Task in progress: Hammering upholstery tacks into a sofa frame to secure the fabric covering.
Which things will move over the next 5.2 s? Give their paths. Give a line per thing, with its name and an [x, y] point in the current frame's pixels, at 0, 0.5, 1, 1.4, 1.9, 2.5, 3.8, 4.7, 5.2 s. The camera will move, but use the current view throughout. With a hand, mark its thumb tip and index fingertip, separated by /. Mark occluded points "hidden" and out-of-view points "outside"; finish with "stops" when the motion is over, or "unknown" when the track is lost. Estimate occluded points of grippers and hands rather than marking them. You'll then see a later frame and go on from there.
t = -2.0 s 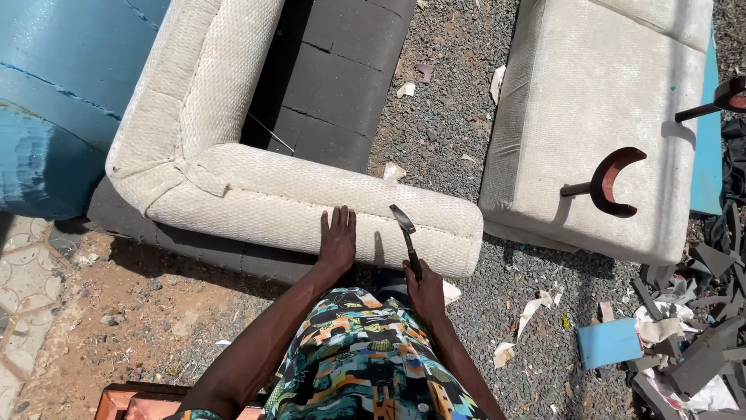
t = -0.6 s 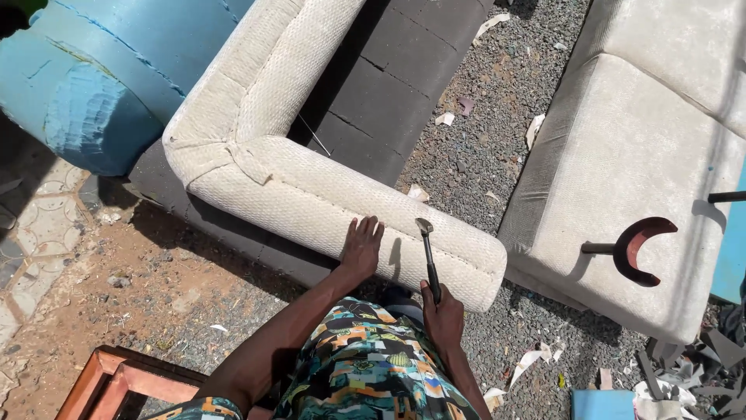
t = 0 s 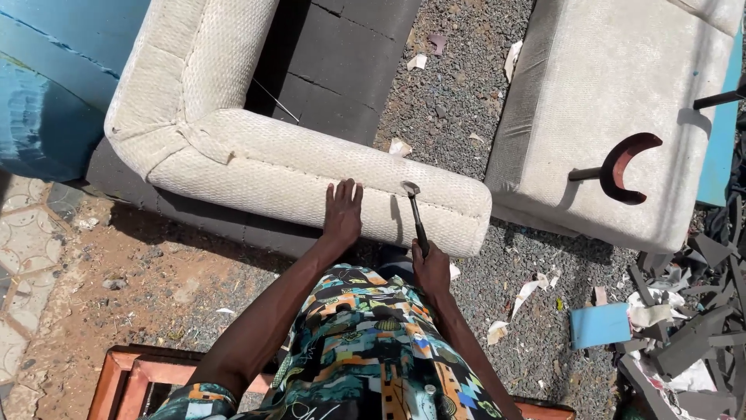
tack hammer with black handle: [416, 217] [417, 221] [467, 234] [450, 228] [448, 230] [487, 235] [461, 234] [412, 226] [419, 227]
left hand: [354, 215]/[359, 186] [361, 215]/[364, 190] [393, 224]/[408, 208] [394, 224]/[409, 208] [392, 227]/[406, 207] [386, 239]/[403, 207] [391, 228]/[407, 206] [357, 223]/[355, 193] [351, 222]/[354, 193]
right hand: [419, 241]/[416, 251] [418, 238]/[419, 260] [457, 247]/[445, 261] [442, 245]/[434, 264] [441, 246]/[438, 270] [470, 252]/[457, 274] [450, 254]/[449, 280] [412, 242]/[414, 262] [416, 244]/[420, 268]

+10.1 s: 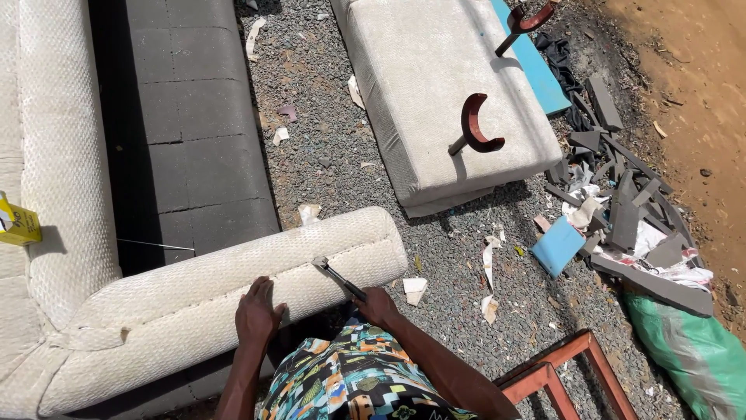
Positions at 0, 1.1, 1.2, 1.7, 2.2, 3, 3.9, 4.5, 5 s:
tack hammer with black handle: [342, 279] [342, 280] [343, 281] [342, 279] [342, 279] [322, 278] [336, 282] [345, 278] [346, 267]
right hand: [352, 299]/[363, 304] [352, 300]/[363, 306] [352, 300]/[363, 305] [352, 300]/[364, 306] [352, 299]/[364, 307] [327, 294]/[349, 311] [347, 297]/[364, 307] [351, 292]/[361, 305] [348, 278]/[354, 294]

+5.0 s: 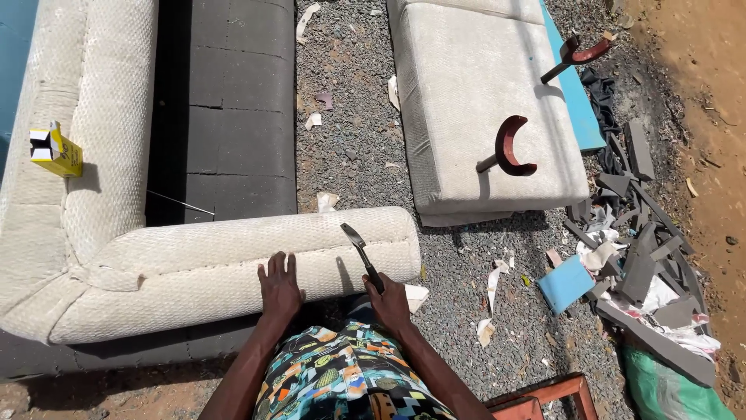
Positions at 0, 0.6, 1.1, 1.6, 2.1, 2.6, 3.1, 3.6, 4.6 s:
tack hammer with black handle: [366, 260] [346, 262] [343, 254] [334, 251] [332, 249] [331, 254] [333, 256] [341, 261] [365, 250]
yellow box of tacks: [56, 153] [56, 153] [56, 153] [56, 153] [56, 153] [56, 153] [58, 152] [154, 212] [339, 297]
left hand: [302, 294]/[291, 258] [300, 293]/[293, 255] [302, 293]/[292, 259] [302, 285]/[291, 258] [286, 256]/[280, 258] [121, 208]/[95, 207] [85, 165]/[37, 164] [174, 215]/[152, 212] [324, 317]/[329, 280]
right hand: [366, 272]/[369, 289] [357, 281]/[365, 279] [356, 269]/[358, 263] [332, 261]/[345, 261] [326, 257]/[347, 257] [325, 265]/[345, 267] [334, 275]/[345, 269] [348, 284]/[353, 274] [374, 255]/[369, 249]

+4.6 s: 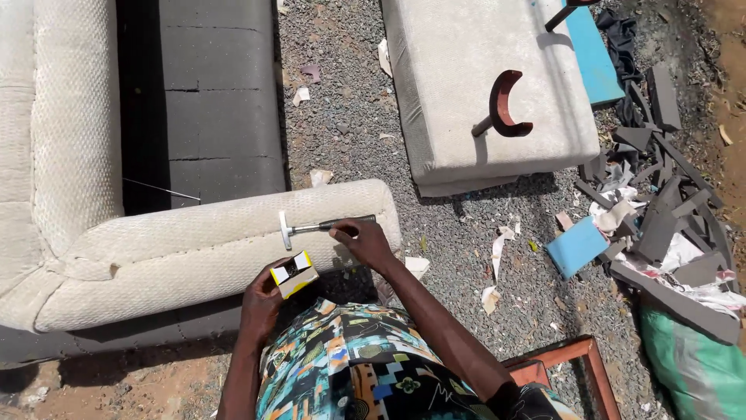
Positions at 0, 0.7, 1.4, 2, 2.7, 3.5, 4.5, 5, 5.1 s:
yellow box of tacks: [294, 274] [368, 268] [348, 269] [341, 273] [347, 275] [373, 283] [363, 285] [354, 282] [352, 282]
left hand: [288, 294]/[292, 257] [357, 302]/[353, 255] [348, 281]/[341, 262] [347, 283]/[336, 259] [361, 279]/[355, 261] [378, 283]/[360, 275] [364, 296]/[355, 278] [356, 295]/[345, 264] [355, 293]/[341, 260]
right hand: [333, 229]/[330, 224] [359, 278]/[362, 249] [364, 244]/[349, 240] [354, 232]/[341, 226] [341, 246]/[350, 255] [376, 233]/[378, 249] [385, 230]/[396, 250] [413, 270]/[413, 267] [424, 251]/[421, 247]

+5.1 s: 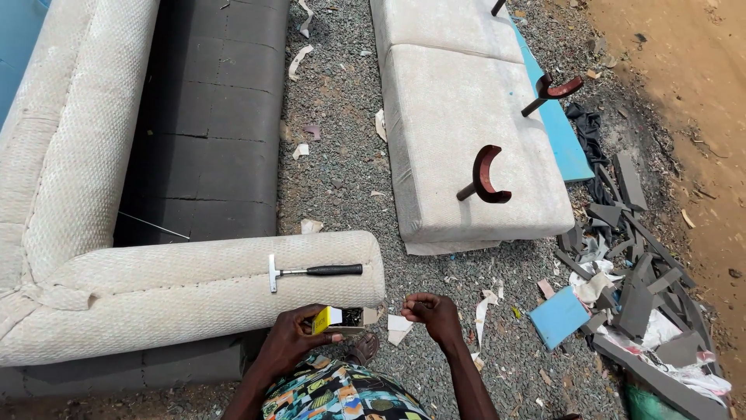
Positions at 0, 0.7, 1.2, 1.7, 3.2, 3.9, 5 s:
yellow box of tacks: [339, 321] [339, 324] [343, 318] [355, 326] [346, 333] [341, 334] [337, 314]
left hand: [339, 338]/[328, 305] [347, 338]/[337, 311] [353, 332]/[341, 304] [367, 321]/[343, 329] [358, 329]/[340, 325] [345, 348]/[336, 318] [331, 333]/[337, 306]
right hand: [409, 303]/[406, 299] [354, 276]/[348, 271] [354, 276]/[352, 287] [363, 284]/[358, 293] [352, 295]/[350, 309] [356, 295]/[360, 304] [360, 309]/[351, 313]

